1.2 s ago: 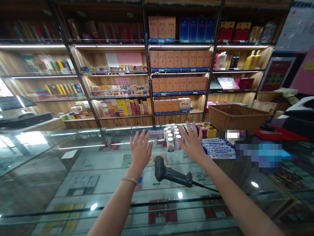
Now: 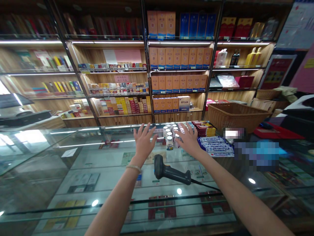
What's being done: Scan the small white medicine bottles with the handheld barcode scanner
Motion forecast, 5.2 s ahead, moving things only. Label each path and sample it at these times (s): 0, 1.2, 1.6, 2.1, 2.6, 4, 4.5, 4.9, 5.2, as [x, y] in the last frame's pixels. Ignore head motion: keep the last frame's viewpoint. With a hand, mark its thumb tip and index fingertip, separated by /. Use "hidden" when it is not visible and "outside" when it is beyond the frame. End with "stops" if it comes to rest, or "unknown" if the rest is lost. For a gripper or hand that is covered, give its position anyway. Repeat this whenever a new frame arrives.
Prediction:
small white medicine bottle: [170, 143] [170, 143] [168, 140] [164, 139] [161, 139] stops
left hand: [156, 135]/[156, 128] [157, 144]/[159, 140] [156, 144]/[158, 141] [156, 142]/[157, 139] [160, 146]/[158, 141] [159, 147]/[157, 137] [158, 145]/[156, 138] stops
right hand: [176, 138]/[174, 132] [171, 142]/[168, 139] [170, 141]/[168, 137] [163, 137]/[166, 134] [160, 131]/[166, 133] [170, 142]/[170, 137] [166, 147]/[169, 130] [162, 185]/[166, 158] [166, 179]/[168, 166]

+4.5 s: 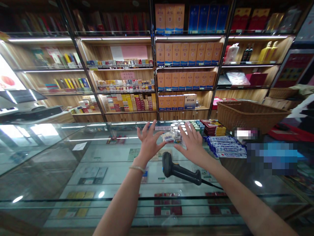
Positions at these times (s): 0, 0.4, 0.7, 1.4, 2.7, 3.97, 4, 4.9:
black handheld barcode scanner: [179, 170] [179, 170] [179, 170] [196, 155] [195, 154] [193, 159] stops
right hand: [175, 144]/[178, 127] [170, 182]/[174, 155] [174, 176]/[176, 163] [197, 166]/[192, 157] [196, 159]/[193, 152] [175, 133]/[177, 136] [175, 133]/[177, 136] [178, 129]/[180, 131]

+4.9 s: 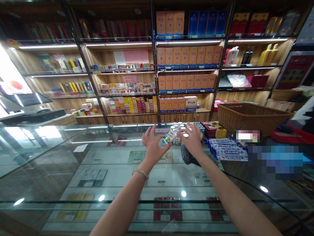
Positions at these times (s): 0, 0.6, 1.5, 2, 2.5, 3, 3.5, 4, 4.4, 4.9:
small white medicine bottle: [170, 137] [172, 137] [145, 138] [131, 144] [132, 145] [132, 145] [132, 140] [132, 134] [132, 132] [131, 130]
left hand: [170, 143]/[165, 138] [173, 143]/[167, 137] [141, 144]/[141, 143] [128, 150]/[128, 150] [126, 152]/[125, 142] [126, 157]/[129, 147] [127, 149]/[130, 141] [128, 143]/[130, 135] [128, 139]/[130, 133] [127, 138]/[129, 132]
right hand: [178, 131]/[180, 133] [174, 135]/[176, 134] [147, 139]/[148, 139] [134, 146]/[135, 146] [136, 151]/[138, 142] [134, 156]/[137, 147] [133, 148]/[137, 141] [132, 142]/[136, 136] [132, 139]/[136, 134] unknown

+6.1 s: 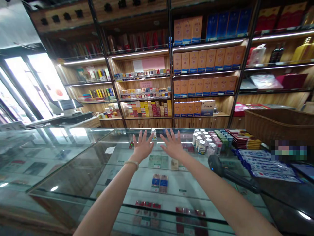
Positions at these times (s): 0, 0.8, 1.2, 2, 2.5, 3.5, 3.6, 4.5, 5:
left hand: [153, 142]/[153, 134] [178, 141]/[177, 132] [194, 142]/[192, 132] [196, 145]/[195, 136] [194, 148]/[193, 139] [194, 147]/[192, 138] [194, 147]/[192, 138] [201, 153]/[197, 147] [198, 150]/[195, 147]
right hand: [160, 145]/[161, 135] [191, 145]/[190, 133] [212, 146]/[210, 133] [215, 146]/[214, 135] [205, 144]/[204, 135] [202, 140]/[204, 140] [202, 140]/[205, 141] [210, 139]/[211, 142] [212, 141]/[212, 145]

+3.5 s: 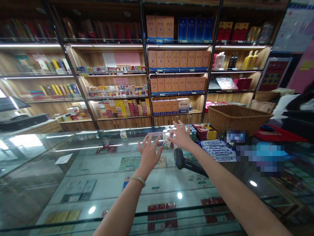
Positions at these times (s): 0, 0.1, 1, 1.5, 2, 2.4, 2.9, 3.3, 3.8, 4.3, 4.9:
black handheld barcode scanner: [189, 164] [189, 164] [189, 164] [189, 164] [189, 164] [189, 164] [189, 164] [189, 164] [189, 164] [188, 157] [188, 165]
small white medicine bottle: [167, 141] [167, 142] [169, 144] [168, 145] [168, 146] [167, 145] [167, 147] [166, 146] [164, 146] stops
left hand: [160, 147]/[160, 138] [160, 147]/[160, 138] [167, 151]/[163, 146] [164, 149]/[161, 146] [162, 146]/[160, 148] [165, 151]/[160, 138] [164, 153]/[161, 145] [164, 151]/[160, 144] [163, 150]/[160, 144] [161, 150]/[158, 143] [160, 149]/[157, 142]
right hand: [168, 139]/[171, 138] [168, 139]/[172, 139] [175, 137]/[177, 139] [176, 139]/[178, 142] [176, 147]/[175, 141] [175, 147]/[177, 141] [175, 148]/[175, 141] [177, 157]/[183, 137] [180, 169]/[185, 152] [189, 164]/[188, 156] [187, 176]/[184, 160]

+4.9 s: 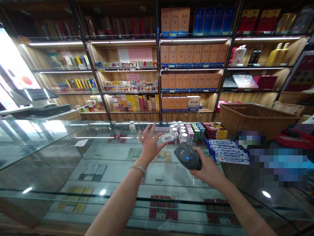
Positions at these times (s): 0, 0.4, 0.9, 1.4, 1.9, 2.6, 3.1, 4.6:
black handheld barcode scanner: [191, 159] [192, 158] [196, 152] [190, 156] [190, 159] stops
left hand: [165, 142]/[163, 135] [165, 142]/[163, 135] [166, 143]/[163, 136] [166, 142]/[164, 136] [166, 142]/[164, 136] [167, 142]/[164, 136] [170, 143]/[167, 137] [171, 142]/[170, 139]
right hand: [190, 170]/[188, 154] [192, 171]/[190, 157] [196, 159]/[197, 151] [190, 161]/[192, 156] [191, 165]/[190, 154] [177, 133]/[178, 137] [179, 135]/[179, 134] [176, 136]/[178, 134]

